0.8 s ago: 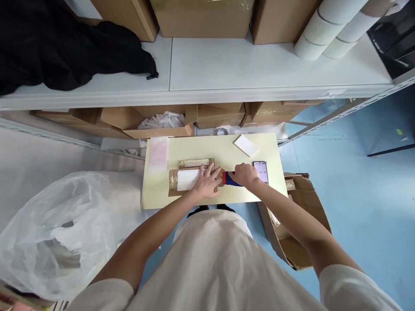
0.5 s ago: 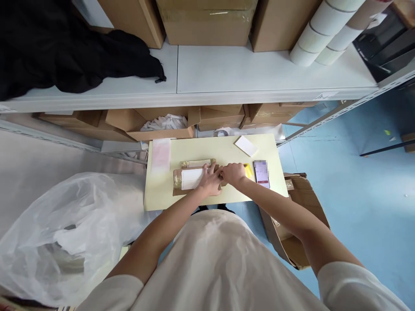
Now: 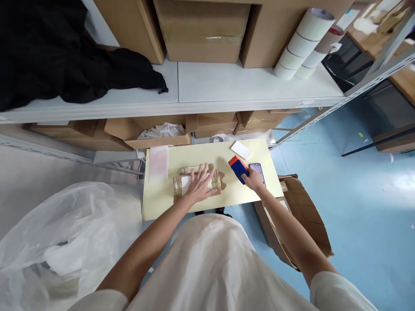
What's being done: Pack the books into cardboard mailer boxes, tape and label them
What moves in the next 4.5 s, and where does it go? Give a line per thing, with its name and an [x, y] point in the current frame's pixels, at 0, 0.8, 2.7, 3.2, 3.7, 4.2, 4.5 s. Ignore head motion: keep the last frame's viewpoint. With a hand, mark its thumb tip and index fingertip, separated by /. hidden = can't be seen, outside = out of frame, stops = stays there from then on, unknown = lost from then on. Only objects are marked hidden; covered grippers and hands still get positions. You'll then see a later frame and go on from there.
left hand: [215, 190]/[213, 170] [179, 193]/[179, 182] [186, 190]/[179, 182] [192, 199]/[191, 180] [183, 188]/[183, 167] [177, 188]/[175, 172] [189, 202]/[172, 175]
right hand: [243, 174]/[245, 174] [218, 201]/[220, 177] [221, 175]/[226, 166] [220, 190]/[214, 181] [220, 198]/[210, 165] [219, 197]/[213, 165] [218, 196]/[215, 164]

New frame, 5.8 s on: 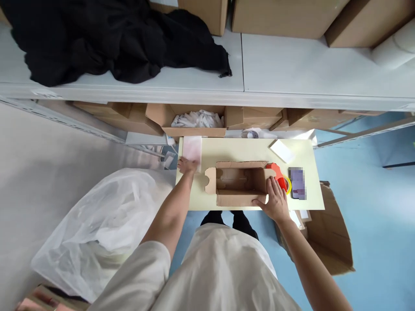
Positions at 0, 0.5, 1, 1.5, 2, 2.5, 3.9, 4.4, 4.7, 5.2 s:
pink book in white wrapping: [192, 152] [190, 158] [208, 168] [241, 179] [236, 180] [234, 180] hidden hidden hidden hidden
left hand: [195, 160]/[181, 157] [187, 169]/[185, 165] [194, 173]/[185, 163] [226, 172]/[227, 164] [230, 178]/[228, 166] [216, 190]/[206, 174] [221, 187]/[210, 171] [227, 190]/[227, 173] [236, 192]/[234, 172] [238, 197]/[233, 176]
right hand: [255, 198]/[268, 178] [255, 195]/[266, 176] [258, 194]/[265, 175] [257, 193]/[265, 175] [257, 194]/[265, 175] [269, 188]/[282, 171] [258, 183]/[253, 170] [251, 189]/[255, 173] [266, 187]/[272, 174] [270, 184]/[272, 184]

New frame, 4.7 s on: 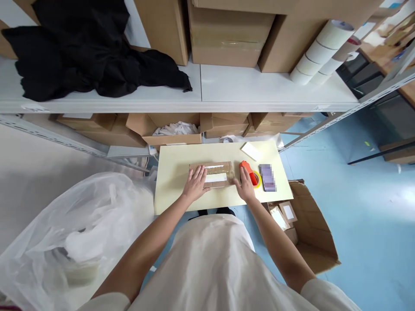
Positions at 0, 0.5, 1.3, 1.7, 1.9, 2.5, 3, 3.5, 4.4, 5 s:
small cardboard mailer box with white label: [211, 175] [213, 177] [208, 183] [208, 184] [208, 184] [208, 184] [210, 184] [210, 184] [213, 178] [213, 179]
blue and orange tape dispenser: [250, 175] [248, 174] [226, 173] [228, 175] [225, 176] [225, 177] [223, 178] [223, 180] [246, 175] [252, 176]
left hand: [210, 187]/[207, 170] [213, 192]/[207, 173] [209, 187]/[206, 175] [207, 171]/[211, 174] [209, 173]/[210, 176] [181, 179]/[181, 182] [190, 182]/[191, 179] [203, 200]/[204, 168] [206, 196]/[205, 167] unknown
right hand: [235, 180]/[240, 168] [242, 179]/[245, 180] [224, 164]/[236, 170] [226, 167]/[238, 172] [224, 167]/[236, 173] [222, 170]/[234, 178] [217, 172]/[229, 179] [219, 173]/[228, 179] [244, 170]/[253, 176] [253, 171]/[260, 177]

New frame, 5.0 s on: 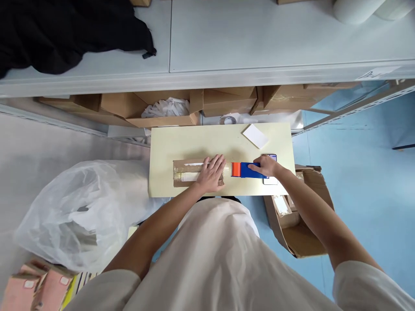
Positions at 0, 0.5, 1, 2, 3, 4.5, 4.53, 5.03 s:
small cardboard mailer box with white label: [198, 174] [198, 174] [198, 174] [194, 176] [192, 168] [191, 171] stops
right hand: [248, 167]/[258, 172] [232, 169]/[236, 168] [245, 169]/[249, 169] [214, 167]/[215, 164] [214, 169]/[218, 157] [242, 176]/[242, 174] [243, 176]/[242, 174] [248, 180]/[247, 183]

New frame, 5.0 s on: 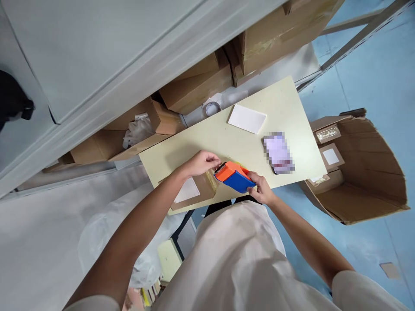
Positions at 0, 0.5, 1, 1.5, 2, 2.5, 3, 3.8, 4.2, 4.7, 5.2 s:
small cardboard mailer box with white label: [187, 188] [187, 188] [187, 187] [182, 191] [186, 184] [189, 177] [200, 185] [185, 174] [184, 177] [187, 176] [178, 172]
blue and orange tape dispenser: [235, 176] [247, 190] [234, 203] [228, 204] [227, 207] [220, 168] [222, 168] [206, 159] [210, 165] [224, 192] [215, 164]
left hand: [223, 162]/[222, 166] [217, 161]/[212, 163] [209, 171]/[205, 171] [205, 172]/[203, 171] unknown
right hand: [246, 187]/[248, 187] [251, 182]/[247, 193] [237, 194]/[233, 201] [231, 194]/[227, 200] [229, 196]/[224, 198] [227, 156]/[218, 162] [227, 154]/[223, 162] [206, 145]/[205, 151] [215, 151]/[211, 157] [231, 177]/[224, 181] [216, 153]/[214, 154]

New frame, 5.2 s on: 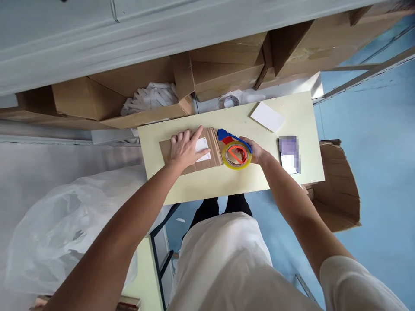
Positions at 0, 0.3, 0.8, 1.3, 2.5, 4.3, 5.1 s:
small cardboard mailer box with white label: [191, 151] [192, 151] [199, 152] [203, 155] [195, 156] [195, 171] [197, 169]
blue and orange tape dispenser: [235, 149] [244, 184] hidden hidden [238, 151] hidden [256, 164]
left hand: [208, 149]/[201, 127] [208, 151]/[200, 128] [202, 157]/[185, 131] [206, 162]/[200, 125] [205, 167]/[194, 134] [214, 178]/[215, 152] [202, 172]/[190, 153]
right hand: [237, 140]/[231, 142] [246, 170]/[240, 175] unknown

